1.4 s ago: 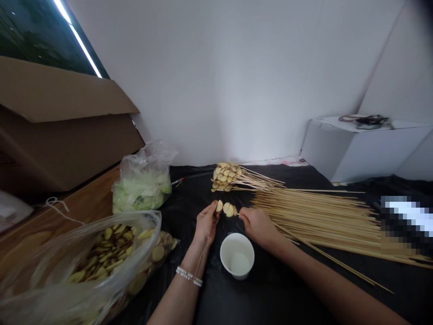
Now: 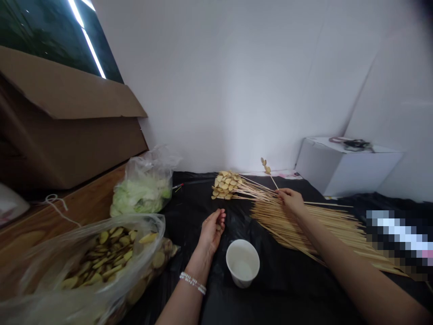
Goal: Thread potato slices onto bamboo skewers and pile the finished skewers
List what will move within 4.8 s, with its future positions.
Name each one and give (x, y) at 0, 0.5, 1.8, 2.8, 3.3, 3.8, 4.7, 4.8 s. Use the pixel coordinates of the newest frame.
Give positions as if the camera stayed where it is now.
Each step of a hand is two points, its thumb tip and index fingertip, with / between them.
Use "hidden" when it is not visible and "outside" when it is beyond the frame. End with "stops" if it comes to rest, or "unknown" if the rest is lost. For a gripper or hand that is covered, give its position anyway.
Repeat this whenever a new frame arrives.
bamboo skewer with potato slices: (269, 172) (240, 180) (250, 180) (238, 178) (252, 181) (254, 173) hidden hidden
right hand: (278, 191)/(274, 192) (256, 185)/(252, 186) (252, 182)/(259, 184) (247, 177)/(249, 180) (261, 184)/(264, 187) (265, 179)/(264, 180) (241, 185)/(243, 176) (242, 194)/(244, 175)

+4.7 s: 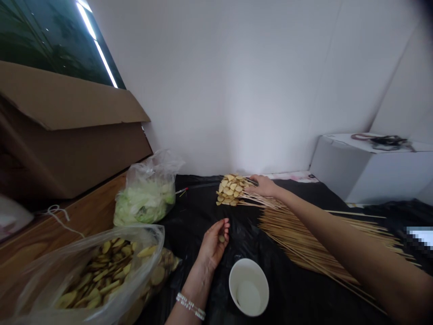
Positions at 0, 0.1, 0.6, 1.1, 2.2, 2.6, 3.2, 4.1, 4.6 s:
right hand: (247, 190)/(250, 180) (249, 200)/(250, 178) (260, 207)/(256, 184) (261, 203)/(257, 188) (259, 190)/(261, 184) (266, 195)/(261, 185) (268, 189)/(264, 177) (257, 199)/(255, 199) (270, 204)/(269, 207)

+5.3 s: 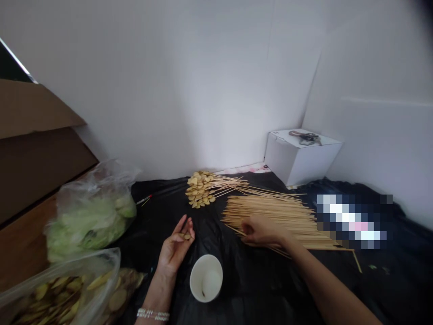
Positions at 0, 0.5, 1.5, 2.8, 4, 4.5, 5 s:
left hand: (185, 239)/(185, 217) (190, 235)/(188, 216) (192, 229)/(195, 218) (191, 230)/(193, 218) (192, 230)/(194, 220) (192, 230)/(195, 221) (187, 226)/(196, 220)
right hand: (246, 237)/(248, 236) (248, 217)/(247, 221) (264, 201)/(260, 203) (248, 213)/(253, 216) (256, 211)/(256, 216) stops

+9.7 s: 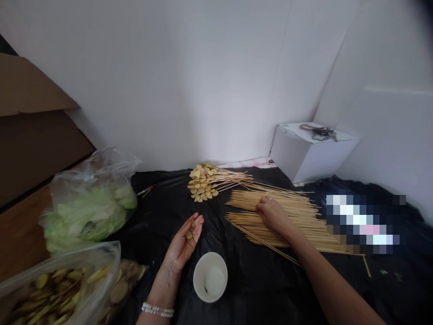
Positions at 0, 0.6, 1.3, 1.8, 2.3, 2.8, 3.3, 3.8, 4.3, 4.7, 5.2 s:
bare bamboo skewer: hidden hidden hidden hidden (230, 223) (226, 236) stops
a few small potato slices: (189, 234) (190, 234) (190, 233) (193, 230) (192, 236) (178, 231) hidden hidden hidden hidden hidden
left hand: (192, 223)/(196, 213) (193, 222)/(196, 213) (192, 223)/(196, 213) (189, 220)/(199, 213) (199, 229)/(200, 216) (183, 216)/(187, 208) (75, 261)/(93, 249) (99, 280)/(99, 275) unknown
right hand: (260, 209)/(258, 214) (260, 208)/(259, 210) (259, 208)/(259, 210) (250, 211)/(246, 214) (241, 227)/(230, 224) (238, 238)/(228, 236) (239, 238)/(228, 236) (238, 236)/(228, 235) (238, 237)/(228, 236) (237, 236)/(229, 237) (234, 237)/(230, 238)

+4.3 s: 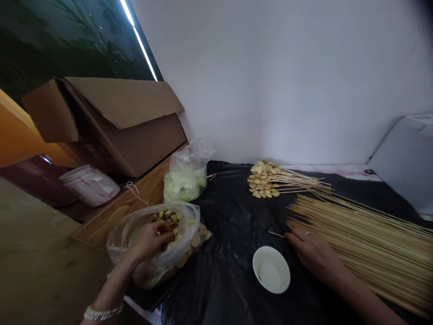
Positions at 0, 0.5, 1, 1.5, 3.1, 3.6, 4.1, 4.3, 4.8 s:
handful of potato slices: hidden hidden hidden hidden hidden hidden hidden (163, 224) (186, 216)
right hand: (299, 243)/(286, 237) (297, 242)/(287, 238) (294, 241)/(287, 240) (293, 240)/(287, 240) stops

